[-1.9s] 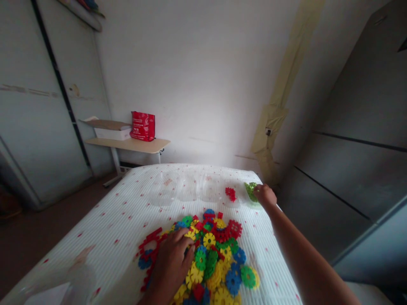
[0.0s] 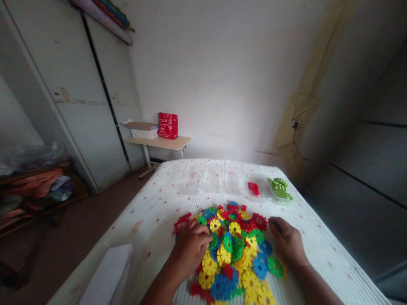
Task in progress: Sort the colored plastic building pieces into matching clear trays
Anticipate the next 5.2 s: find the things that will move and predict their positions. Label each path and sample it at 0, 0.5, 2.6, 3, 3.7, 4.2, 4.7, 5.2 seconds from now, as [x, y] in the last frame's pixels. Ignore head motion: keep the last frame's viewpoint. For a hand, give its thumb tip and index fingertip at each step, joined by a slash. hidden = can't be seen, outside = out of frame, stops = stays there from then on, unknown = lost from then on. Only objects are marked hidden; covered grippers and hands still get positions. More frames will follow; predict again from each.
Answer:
red gear-shaped piece: [259, 222] [259, 222] [259, 222] [259, 222] [264, 221] [252, 225] [248, 223] [246, 220]
left hand: [206, 244]/[216, 244] [207, 237]/[214, 239] [198, 172]/[194, 169] [190, 227]/[193, 222] [179, 231]/[182, 224] stops
right hand: [270, 223]/[268, 223] [269, 223]/[266, 223] [268, 223]/[266, 224] [269, 220]/[265, 216] [266, 220]/[269, 223] [254, 229]/[248, 223] [245, 227]/[246, 225] [249, 218]/[251, 225]

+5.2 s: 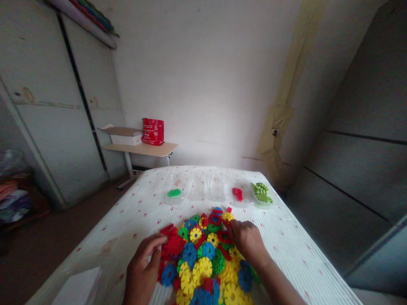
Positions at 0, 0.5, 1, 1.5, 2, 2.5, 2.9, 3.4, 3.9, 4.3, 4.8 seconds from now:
red gear-shaped piece: [229, 228] [244, 189] [239, 198] stops
yellow snowflake disc: hidden hidden hidden hidden hidden [211, 193] [199, 188] [197, 192] stops
left hand: [160, 246]/[165, 240] [160, 246]/[165, 240] [163, 248]/[168, 241] [228, 223]/[228, 220] [226, 216]/[230, 218] [212, 193]/[210, 192] [203, 182]/[200, 177] [169, 241]/[176, 233] [165, 256]/[168, 239] stops
right hand: [231, 226]/[234, 232] [247, 190]/[248, 191] [244, 217]/[240, 217] [258, 223]/[254, 222] [258, 222]/[254, 222] [258, 223]/[253, 222] [258, 223]/[253, 223] [258, 224]/[253, 223] [255, 225]/[251, 223] [216, 235]/[209, 233] [226, 257]/[214, 257]

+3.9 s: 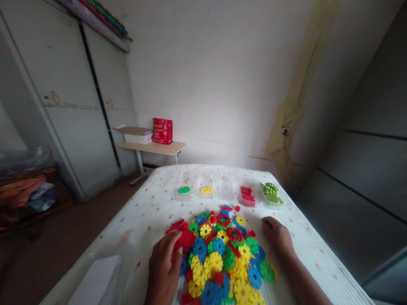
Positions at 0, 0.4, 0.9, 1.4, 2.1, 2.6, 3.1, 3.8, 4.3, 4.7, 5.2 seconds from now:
right hand: [266, 225]/[261, 222] [227, 232]/[220, 229] [237, 253]/[226, 253] [238, 249]/[230, 246] [245, 240]/[238, 238] [246, 235]/[241, 235] [242, 240]/[235, 239] [222, 236]/[214, 230] [221, 229]/[215, 232] [208, 230]/[200, 227] [208, 230]/[203, 229]

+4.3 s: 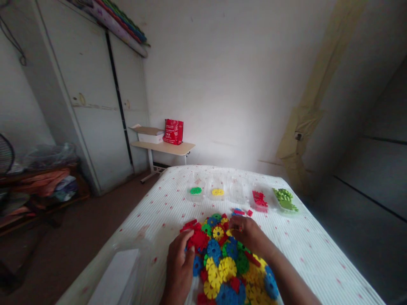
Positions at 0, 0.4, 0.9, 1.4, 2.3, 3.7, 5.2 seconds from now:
yellow snowflake disc: [218, 232] [217, 231] [217, 232] [216, 214] [216, 189] stops
left hand: [191, 245]/[192, 233] [190, 246]/[191, 233] [190, 246]/[191, 233] [190, 246]/[192, 234] [191, 247]/[192, 235] [191, 245]/[193, 233] [209, 227]/[206, 218]
right hand: [236, 232]/[230, 234] [222, 232]/[214, 228] [222, 232]/[216, 231] unknown

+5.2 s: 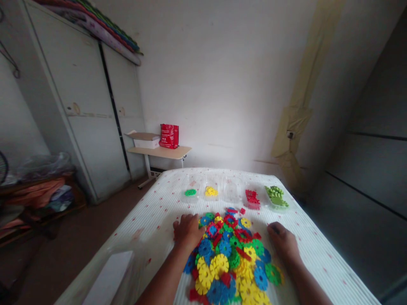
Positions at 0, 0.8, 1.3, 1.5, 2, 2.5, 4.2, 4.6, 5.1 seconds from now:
red toothed ring: [244, 236] [244, 236] [244, 236] [244, 236] [241, 235] [245, 224] hidden [254, 196] [254, 196]
left hand: [202, 226]/[199, 218] [200, 226]/[202, 224] [204, 228]/[207, 221] [207, 234]/[212, 222] stops
right hand: [269, 228]/[268, 230] [269, 229]/[268, 231] [269, 229]/[268, 231] [269, 229]/[268, 231] [241, 245]/[238, 234] [245, 221]/[241, 220] unknown

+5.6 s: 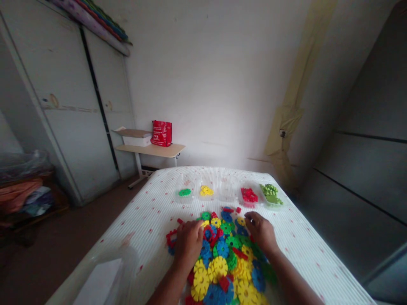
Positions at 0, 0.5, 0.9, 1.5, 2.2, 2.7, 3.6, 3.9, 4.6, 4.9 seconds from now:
yellow snowflake disc: [205, 225] [204, 223] [209, 223] [211, 224] [205, 202] [206, 190] stops
left hand: [199, 227]/[204, 224] [198, 225]/[203, 224] [201, 225]/[208, 220] [204, 226]/[208, 218] [201, 204]/[203, 207] [201, 185]/[202, 181] [204, 238]/[209, 234] stops
right hand: [247, 219]/[244, 219] [216, 222]/[219, 220] [219, 216]/[219, 219] [216, 218]/[217, 220] [238, 220]/[236, 224] [242, 228]/[237, 229] [229, 216]/[228, 216] [229, 221]/[228, 218] [227, 214]/[226, 212] [227, 216]/[224, 209]

